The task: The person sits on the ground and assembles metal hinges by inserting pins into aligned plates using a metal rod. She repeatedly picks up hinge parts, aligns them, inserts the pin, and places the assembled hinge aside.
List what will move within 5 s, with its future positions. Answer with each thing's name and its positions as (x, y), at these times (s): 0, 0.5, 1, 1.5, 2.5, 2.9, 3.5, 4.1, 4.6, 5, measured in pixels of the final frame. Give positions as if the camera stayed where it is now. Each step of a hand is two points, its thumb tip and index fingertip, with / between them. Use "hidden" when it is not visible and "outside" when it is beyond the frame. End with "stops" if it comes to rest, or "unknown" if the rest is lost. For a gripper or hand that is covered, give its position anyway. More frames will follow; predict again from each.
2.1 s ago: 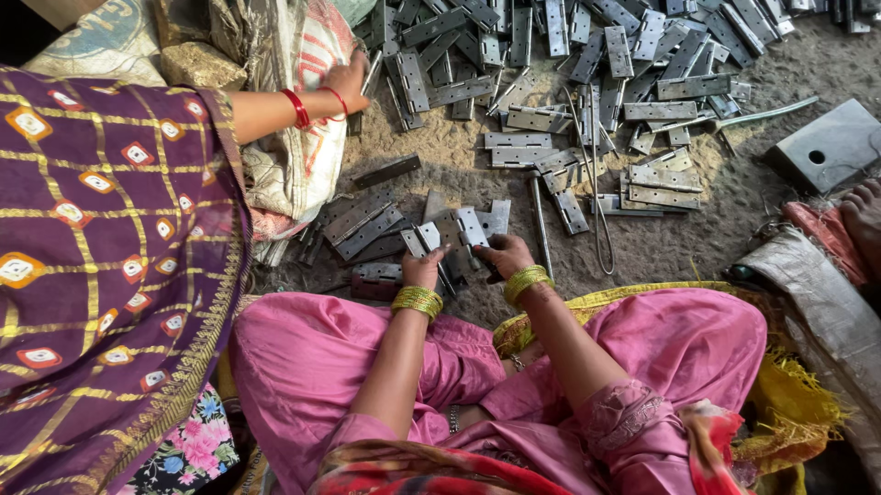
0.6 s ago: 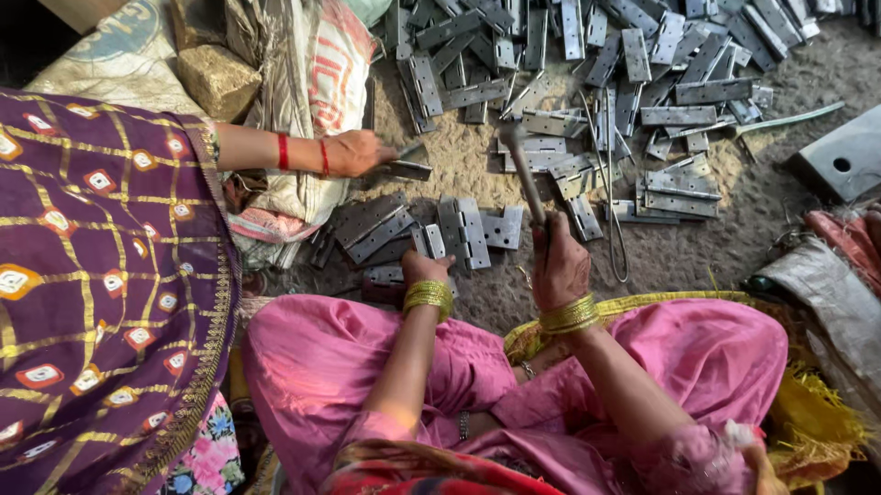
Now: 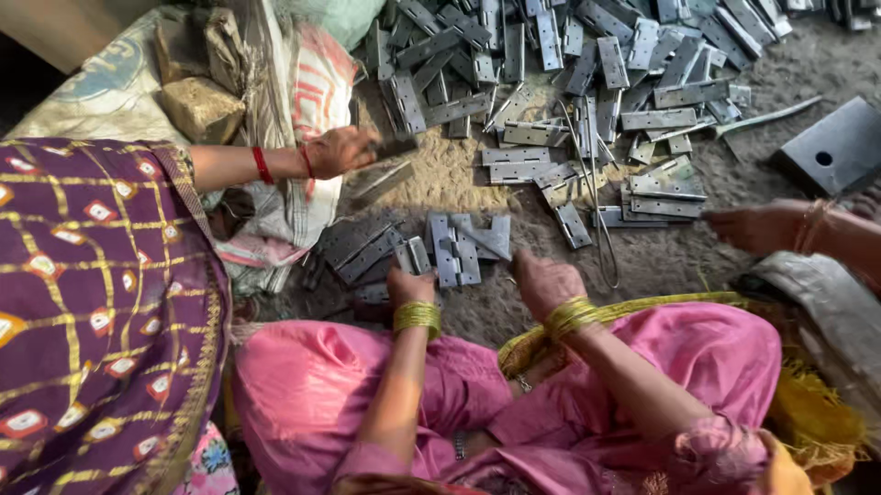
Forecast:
metal rod: (485, 243) (527, 205) (550, 254) (535, 231) (493, 213) (474, 225) (537, 243) stops
bunch of steel hinges: (413, 256) (418, 263) (427, 267) (437, 265) (470, 229) (463, 226) (568, 205) (713, 172) stops
steel hinge: (453, 250) (453, 250) (450, 221) hidden hidden hidden hidden hidden hidden hidden
steel hinge: (625, 217) (625, 217) (625, 217) (625, 217) (625, 217) (625, 217) (625, 217) (610, 204) (595, 177) (476, 244)
left hand: (434, 266)/(414, 254) (434, 262)/(418, 249) (411, 238)/(420, 261) (448, 259)/(443, 255) (475, 232)/(469, 209) (473, 235)/(458, 214) (532, 189)/(518, 190) (466, 258)/(468, 256) (469, 252)/(470, 253) (438, 243)/(441, 248)
right hand: (511, 250)/(525, 251) (542, 234)/(549, 237) (461, 241)/(470, 224) (535, 249)/(551, 237) (515, 230)/(523, 239) (499, 247)/(509, 248) (568, 204)/(563, 225) (636, 208)/(639, 198) (589, 194)/(599, 207) (476, 253)/(474, 259)

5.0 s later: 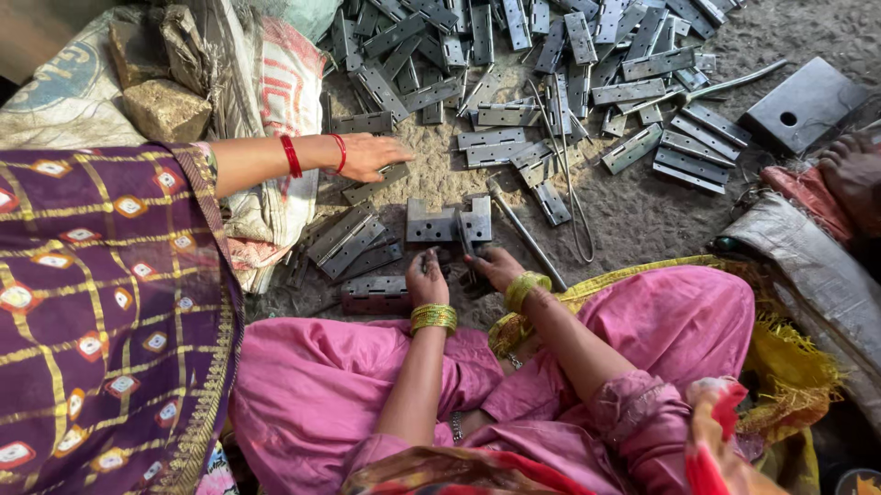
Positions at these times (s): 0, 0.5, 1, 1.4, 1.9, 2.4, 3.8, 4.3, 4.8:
steel hinge: (467, 245) (458, 253) (463, 249) (465, 254) (443, 255) (433, 264) (420, 251) (421, 263) (431, 259)
steel hinge: (551, 202) (551, 202) (551, 202) (552, 183) (539, 206) (484, 222) (458, 250) (442, 265) (456, 258)
left hand: (429, 246)/(433, 251) (453, 251)/(460, 260) (438, 249)/(443, 246) (450, 252)/(447, 242) (433, 249)/(417, 244) (428, 252)/(416, 243) (444, 261)/(439, 252) (452, 262)/(434, 269) (459, 264)/(438, 271)
right hand: (469, 253)/(468, 259) (470, 264)/(470, 264) (496, 235)/(492, 241) (545, 189)/(551, 177) (548, 198)/(551, 214) (487, 258)/(500, 224) (479, 258)/(469, 259) (472, 283)/(470, 253) (467, 278)/(471, 264)

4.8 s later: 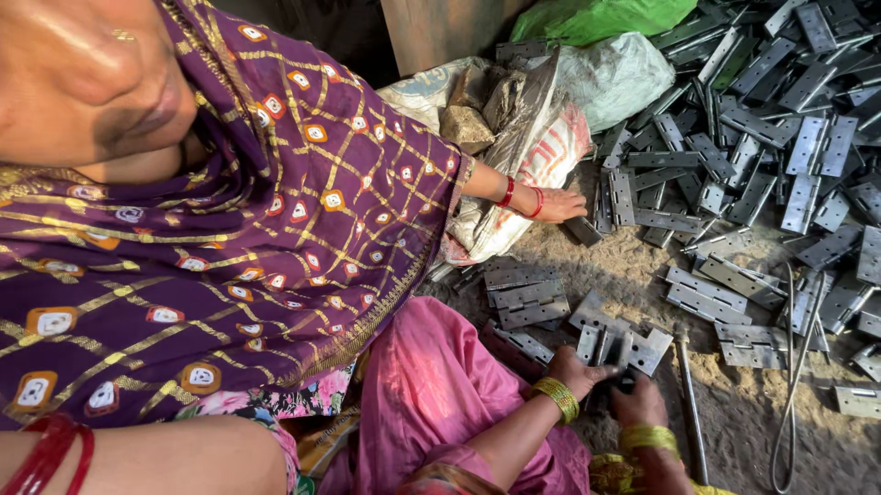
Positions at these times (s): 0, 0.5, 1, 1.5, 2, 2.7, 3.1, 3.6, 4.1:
steel hinge: (595, 345) (570, 350) (580, 341) (564, 332) (564, 334) (553, 335) (579, 342) (571, 355) (577, 350)
steel hinge: (622, 360) (630, 361) (605, 356) (595, 357) (598, 355) (597, 347) (592, 342) (588, 350) (593, 344)
steel hinge: (752, 345) (752, 345) (752, 345) (752, 345) (752, 345) (752, 345) (739, 325) (738, 332) (632, 344)
left hand: (607, 370)/(582, 362) (587, 338)/(576, 350) (596, 352)/(594, 354) (594, 355)/(559, 349) (585, 349)/(583, 350) (569, 333)/(568, 333) (582, 334)/(583, 333) (579, 343)/(579, 340) (563, 330)/(578, 332)
right hand: (607, 387)/(617, 379) (624, 372)/(619, 370) (611, 382)/(607, 378) (603, 378)/(597, 379) (602, 373)/(606, 371) (627, 353)/(614, 362) (708, 336)/(731, 329) (717, 354)/(735, 325) (672, 307)/(666, 295)

